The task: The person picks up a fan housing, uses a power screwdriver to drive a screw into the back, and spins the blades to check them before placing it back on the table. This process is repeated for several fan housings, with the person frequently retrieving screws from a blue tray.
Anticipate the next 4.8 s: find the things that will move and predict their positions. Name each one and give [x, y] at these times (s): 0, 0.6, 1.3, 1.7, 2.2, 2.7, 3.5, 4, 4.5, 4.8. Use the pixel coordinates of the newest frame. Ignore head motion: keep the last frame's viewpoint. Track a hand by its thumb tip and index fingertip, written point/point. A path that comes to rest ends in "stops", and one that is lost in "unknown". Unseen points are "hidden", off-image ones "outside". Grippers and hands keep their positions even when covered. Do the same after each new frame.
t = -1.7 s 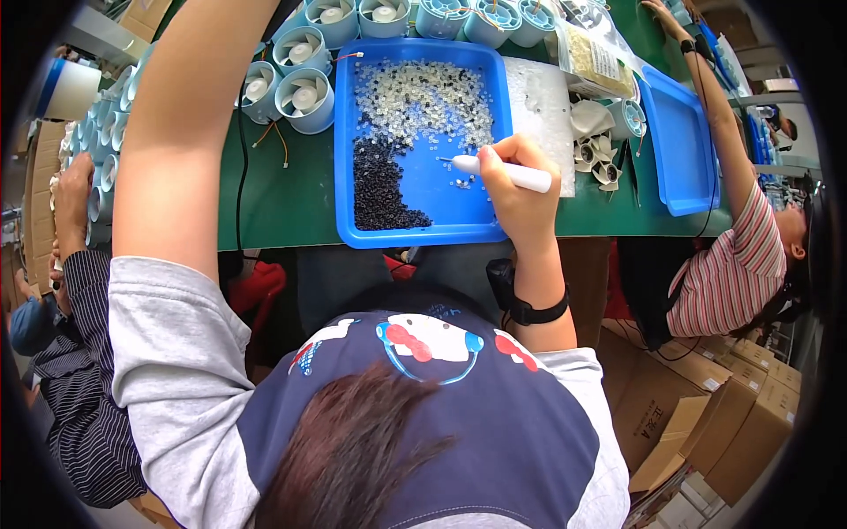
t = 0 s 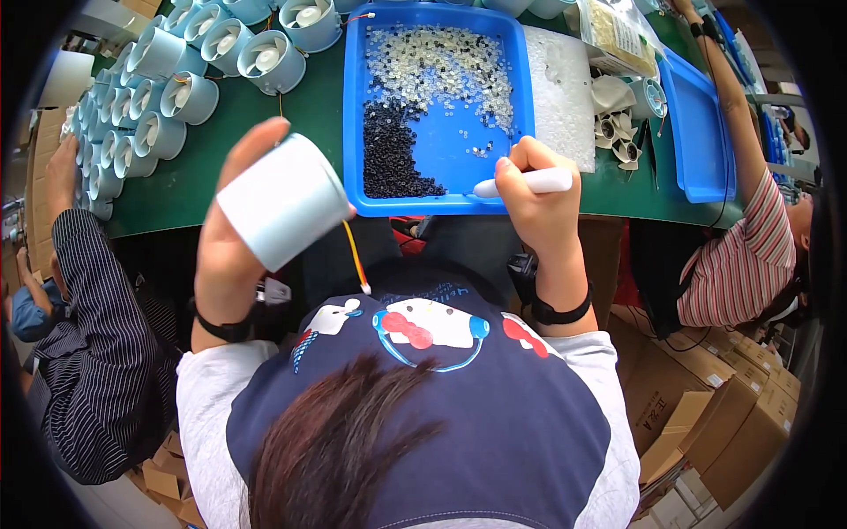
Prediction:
white power screwdriver: [524, 184] [574, 177] [624, 214] [652, 250] [699, 258] [733, 266] [574, 204] [620, 180] [534, 123] [522, 122]
light blue fan housing: [283, 201] [324, 200] [392, 185] [410, 233] [444, 306] [456, 231] [498, 140] [372, 141] hidden hidden
left hand: [281, 207]/[287, 111] [276, 220]/[349, 128] [343, 146]/[451, 98] [393, 151]/[491, 102] [411, 199]/[499, 126] [456, 165]/[515, 93] [386, 324]/[283, 126] outside/[430, 59] unknown
right hand: [503, 159]/[513, 181] [616, 117]/[592, 155] [786, 237]/[686, 271] [789, 267]/[690, 306] [777, 349]/[700, 344] [761, 291]/[705, 323] [469, 168]/[540, 71] [527, 175]/[534, 112] [509, 102]/[516, 114] [496, 102]/[503, 116]

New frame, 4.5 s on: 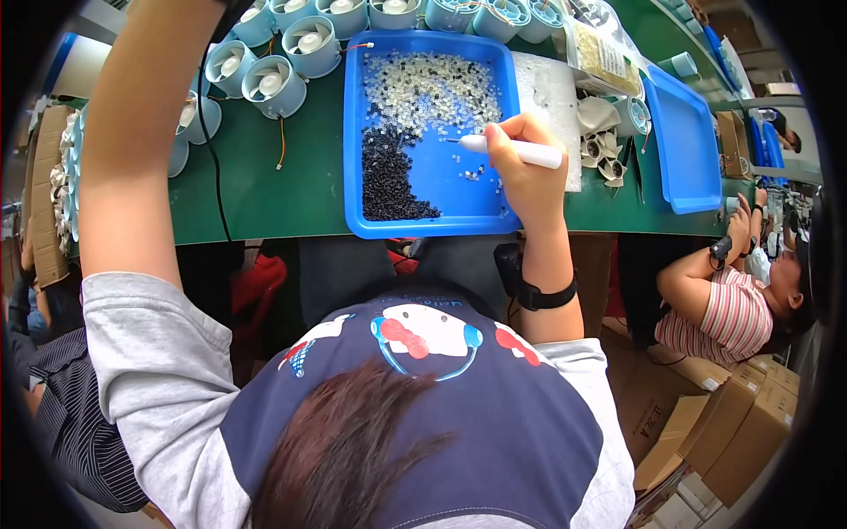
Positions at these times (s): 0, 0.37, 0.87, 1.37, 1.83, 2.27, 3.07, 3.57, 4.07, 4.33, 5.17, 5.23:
white power screwdriver: [511, 149] [499, 149] [496, 210] [476, 175] [485, 187] [531, 191] [574, 295] [573, 303] [531, 332] [531, 324] [534, 239] [539, 237]
light blue fan housing: [274, 86] [274, 86] [274, 86] [262, 122] [247, 239] [313, 253] [379, 277] [376, 272] [406, 321] [422, 326] [457, 193] [467, 196]
left hand: outside outside outside [265, 123]/[270, 74] [228, 237]/[253, 159] [277, 259]/[317, 184] [316, 256]/[397, 149] [320, 257]/[398, 146] [368, 264]/[408, 155] [373, 262]/[412, 142] [433, 271]/[417, 133] [443, 285]/[430, 147]
right hand: [485, 129]/[493, 140] [473, 130]/[480, 143] [472, 182]/[485, 199] [448, 159]/[453, 170] [454, 169]/[466, 184] [522, 159]/[516, 188] [730, 331]/[625, 355] [704, 349]/[609, 359] [687, 390]/[634, 369] [692, 367]/[647, 352] [437, 220]/[493, 126] [445, 216]/[503, 127]

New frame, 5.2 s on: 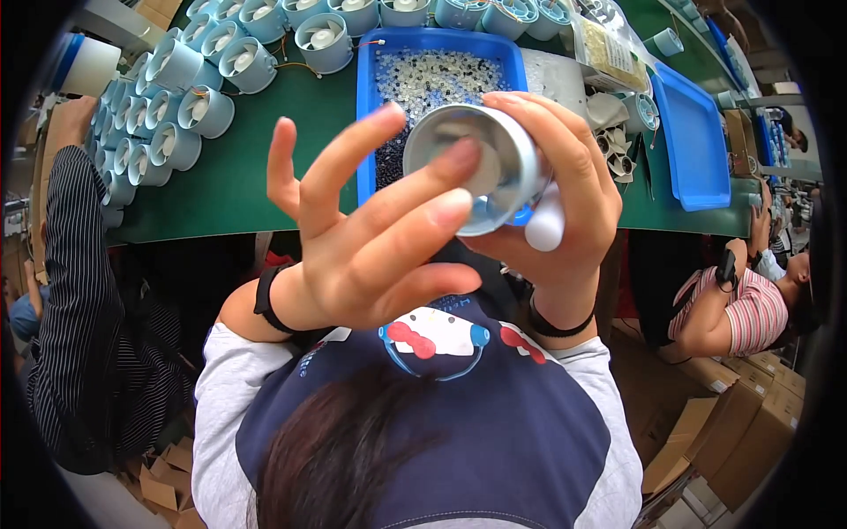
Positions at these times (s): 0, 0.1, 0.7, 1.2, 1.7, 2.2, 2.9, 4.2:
white power screwdriver: [545, 221] [550, 220] [609, 188] [519, 152] [508, 147] [525, 189] [491, 165] [587, 296]
light blue fan housing: [472, 168] [482, 172] [378, 110] hidden hidden hidden hidden hidden
light blue fan housing: [324, 42] [324, 42] [324, 42] [324, 42] [324, 42] [324, 42] [283, 101] [397, 248]
left hand: [449, 244]/[435, 113] [459, 258]/[448, 125] [347, 26]/[422, 58] outside outside [302, 38]/outside [264, 114]/[274, 63] [352, 240]/[405, 153]
right hand: [452, 205]/[505, 111] [460, 202]/[514, 113] [598, 148]/[573, 117] [500, 136]/[503, 139] [488, 129]/[494, 141] [496, 172]/[504, 185] [470, 152]/[476, 163] [715, 332]/[628, 352]

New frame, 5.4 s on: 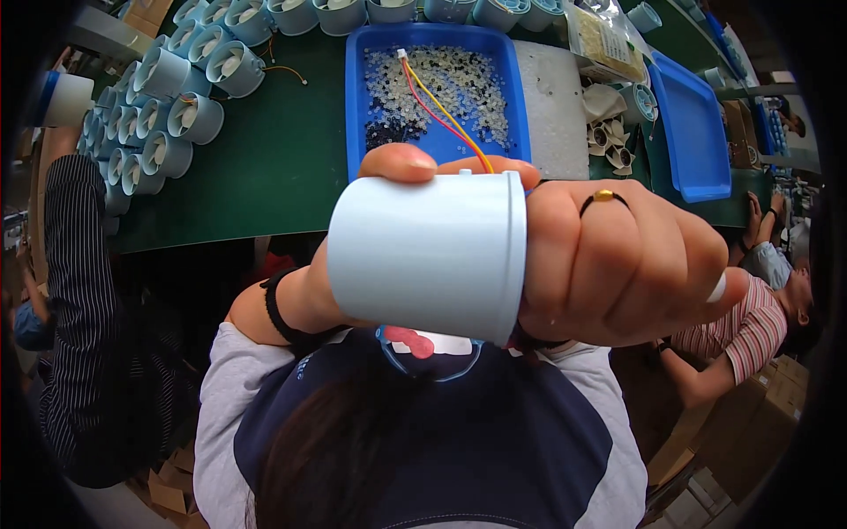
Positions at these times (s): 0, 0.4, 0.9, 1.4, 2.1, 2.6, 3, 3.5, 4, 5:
white power screwdriver: [708, 284] [495, 234] [555, 219] [564, 162] [511, 134] [505, 142] [535, 181] [483, 154] [537, 182] [587, 270]
light blue fan housing: [427, 255] [415, 178] [486, 160] [362, 36] hidden hidden hidden hidden hidden hidden
light blue fan housing: [236, 67] [236, 67] [236, 67] [236, 67] [236, 67] [236, 67] [237, 71] [239, 109] [333, 180] [382, 220]
left hand: [393, 249]/[447, 130] [363, 202]/[340, 55] [204, 220]/[279, 50] outside outside outside [230, 70]/[223, 34] [250, 136]/[221, 64] [300, 190]/[334, 144] [320, 190]/[404, 106]
right hand: [739, 295]/[655, 326] [416, 221]/[455, 109] [457, 192]/[530, 100] [550, 140]/[539, 123] [488, 114]/[495, 124] [481, 123]/[492, 141] [503, 160]/[513, 179] [457, 137]/[468, 151] [514, 161]/[522, 183] [739, 321]/[643, 331]

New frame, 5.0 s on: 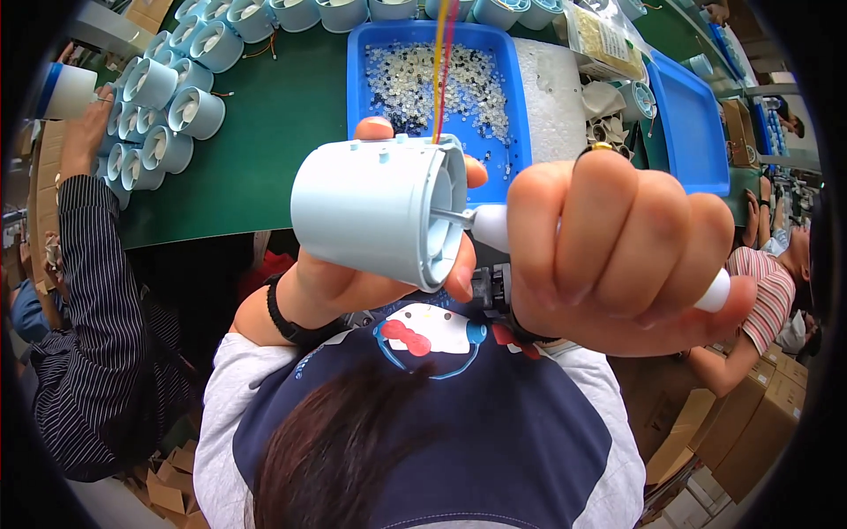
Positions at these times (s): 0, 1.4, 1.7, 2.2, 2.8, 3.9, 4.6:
white power screwdriver: [596, 257] [536, 211] [560, 219] [559, 183] [543, 177] [548, 188] [516, 191]
light blue fan housing: [380, 212] [464, 156] [498, 163] hidden hidden hidden hidden
light blue fan housing: [142, 169] [142, 169] [142, 169] hidden hidden [139, 178] [154, 212]
left hand: [316, 177]/[403, 95] [307, 227]/[319, 52] [221, 172]/[319, 55] outside outside [135, 171]/[115, 159] [161, 205]/[127, 194]
right hand: [753, 303]/[656, 319] [441, 183]/[505, 86] [457, 182]/[517, 93] [618, 168]/[552, 133] [522, 153]/[529, 161] [516, 169]/[528, 187] [493, 170]/[507, 191]

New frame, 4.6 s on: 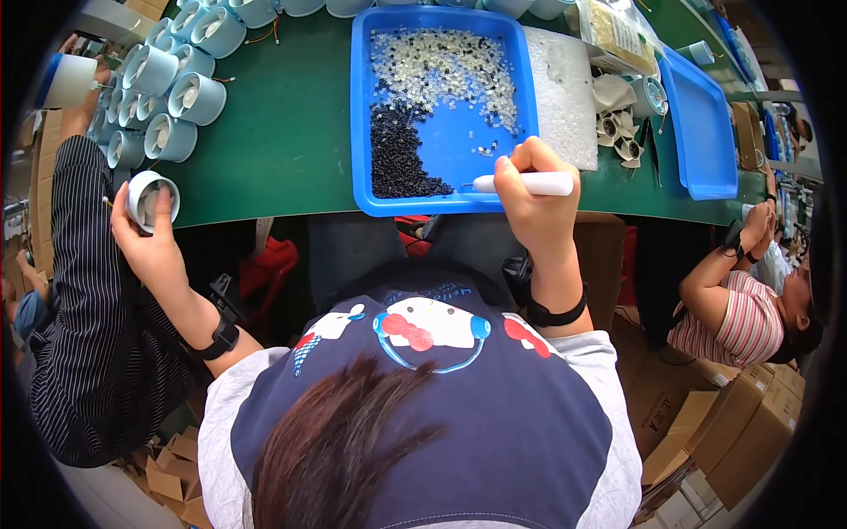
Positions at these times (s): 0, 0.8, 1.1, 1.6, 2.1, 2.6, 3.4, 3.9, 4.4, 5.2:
white power screwdriver: [524, 184] [620, 196] [634, 241] [575, 267] [637, 200] [551, 192] [553, 159] [536, 152] [531, 167] [496, 176]
light blue fan housing: [152, 201] [365, 164] [390, 178] [452, 244] [476, 167] [475, 126] hidden hidden hidden hidden
left hand: [159, 193]/[125, 183] [296, 175]/[374, 63] [310, 199]/[390, 67] [444, 142]/[569, 138] [403, 131]/[492, 75] [310, 186]/[310, 29] unknown
right hand: [500, 161]/[515, 184] [792, 239]/[718, 260] [782, 300]/[698, 320] [773, 298]/[681, 322] [746, 331]/[751, 237] [449, 163]/[518, 67] [545, 140]/[528, 132] [518, 125]/[521, 143] [510, 142]/[519, 160] [467, 153]/[480, 173]

